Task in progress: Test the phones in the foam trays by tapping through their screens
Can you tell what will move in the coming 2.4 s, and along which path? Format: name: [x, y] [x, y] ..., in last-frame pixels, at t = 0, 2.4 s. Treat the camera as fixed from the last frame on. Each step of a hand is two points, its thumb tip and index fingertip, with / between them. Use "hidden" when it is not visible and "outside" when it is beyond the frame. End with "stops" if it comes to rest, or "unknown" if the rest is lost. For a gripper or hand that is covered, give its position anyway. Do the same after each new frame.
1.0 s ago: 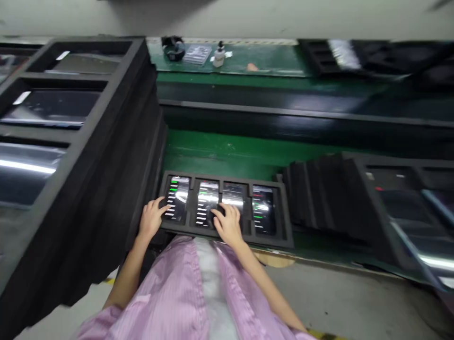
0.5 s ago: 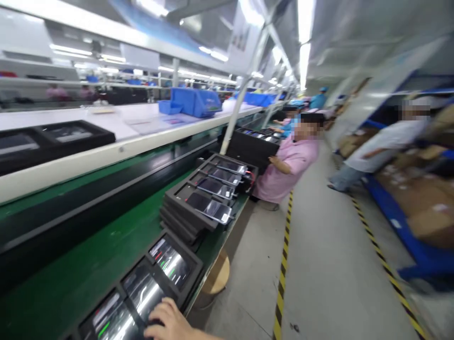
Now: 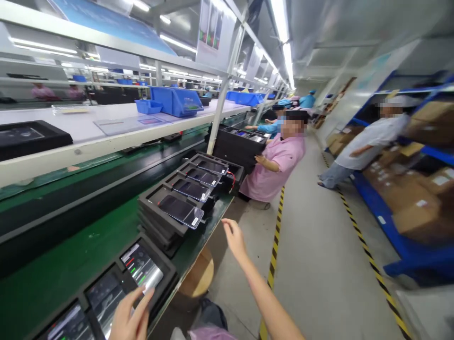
bunch of red and black cables: [231, 178] [242, 188]
left hand: [143, 299]/[154, 286] [209, 192]/[211, 181]
right hand: [225, 225]/[219, 222] [232, 193]/[226, 193]

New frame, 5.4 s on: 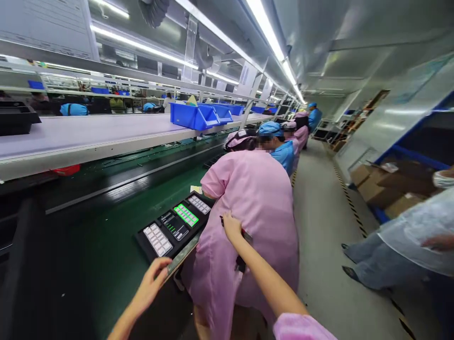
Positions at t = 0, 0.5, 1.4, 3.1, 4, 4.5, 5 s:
bunch of red and black cables: [236, 236] [207, 207] hidden hidden hidden hidden hidden
left hand: [163, 269]/[170, 264] [157, 195]/[156, 193] [161, 196]/[159, 194] unknown
right hand: [220, 214]/[221, 212] [209, 213]/[204, 203] unknown

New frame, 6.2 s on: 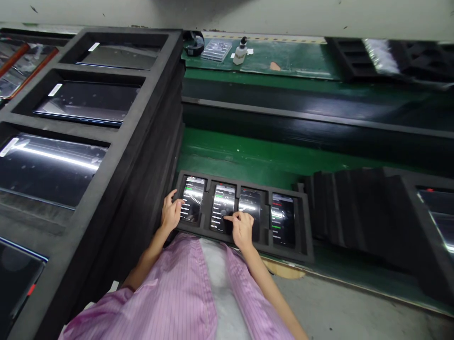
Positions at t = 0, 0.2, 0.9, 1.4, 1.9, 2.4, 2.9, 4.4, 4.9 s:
left hand: [178, 202]/[184, 203] [181, 202]/[186, 204] [174, 213]/[179, 207] [177, 214]/[180, 209] [177, 218]/[180, 210] [179, 220]/[183, 211] [179, 217]/[180, 206] [179, 221]/[179, 212] [176, 218]/[178, 210]
right hand: [236, 218]/[223, 220] [233, 216]/[224, 213] [295, 239]/[277, 233] [273, 231]/[273, 217] [228, 229]/[221, 223] [228, 229]/[220, 222] [281, 250]/[270, 241] [275, 246]/[275, 238] [217, 234]/[214, 224]

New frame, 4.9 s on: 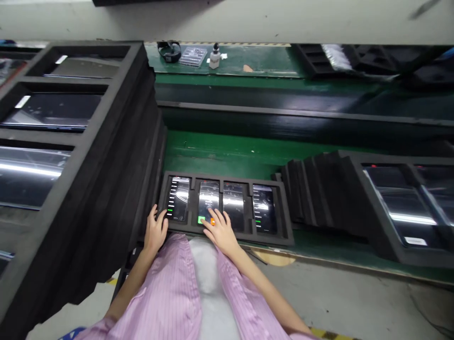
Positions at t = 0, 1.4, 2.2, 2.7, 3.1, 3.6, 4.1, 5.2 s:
left hand: [164, 219]/[166, 211] [170, 210]/[173, 205] [168, 215]/[171, 207] [169, 217]/[171, 209] [170, 214]/[172, 204] [170, 214]/[172, 203] [170, 211]/[169, 201] [170, 210]/[166, 200]
right hand: [204, 229]/[201, 221] [216, 216]/[213, 208] [219, 223]/[214, 216] [217, 220]/[214, 212] [218, 216]/[214, 209] [217, 214]/[213, 206] [267, 219]/[263, 211] [269, 222]/[264, 216]

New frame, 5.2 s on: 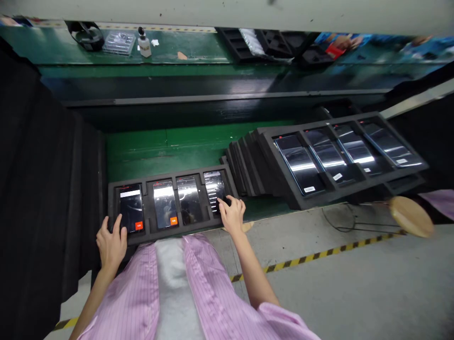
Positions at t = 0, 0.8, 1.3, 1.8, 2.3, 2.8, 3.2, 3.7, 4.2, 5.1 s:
left hand: [123, 226]/[119, 216] [126, 223]/[121, 212] [183, 181]/[174, 169] [228, 174]/[225, 163] [121, 222]/[120, 210] [120, 229]/[123, 218] [123, 232]/[127, 221] [122, 230]/[124, 218] [120, 228]/[122, 217] [231, 174]/[223, 163]
right hand: [221, 204]/[218, 199] [218, 204]/[217, 195] [218, 203]/[219, 194] [219, 202]/[219, 195] [216, 203]/[216, 196] [173, 214]/[171, 207] [172, 215]/[170, 209] [200, 214]/[196, 208] [216, 205]/[216, 196] [225, 200]/[226, 191]

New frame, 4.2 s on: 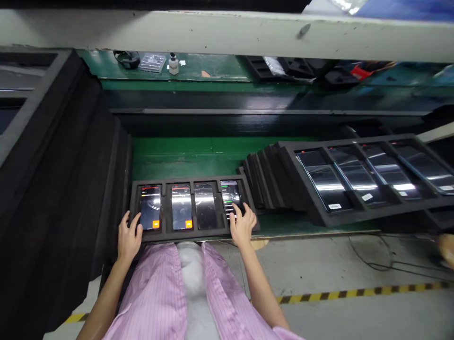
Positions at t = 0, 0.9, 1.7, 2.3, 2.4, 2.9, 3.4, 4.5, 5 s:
left hand: [138, 224]/[140, 214] [249, 185]/[240, 173] [148, 179]/[146, 172] [143, 222]/[132, 204] [142, 223]/[132, 205] [166, 180]/[157, 172] [199, 178]/[192, 169] [178, 181]/[171, 172] [156, 182]/[148, 175]
right hand: [232, 214]/[231, 205] [241, 209]/[242, 201] [241, 210]/[237, 204] [233, 218]/[236, 209] [234, 218]/[237, 209] [234, 214]/[237, 206] [234, 215]/[238, 206] stops

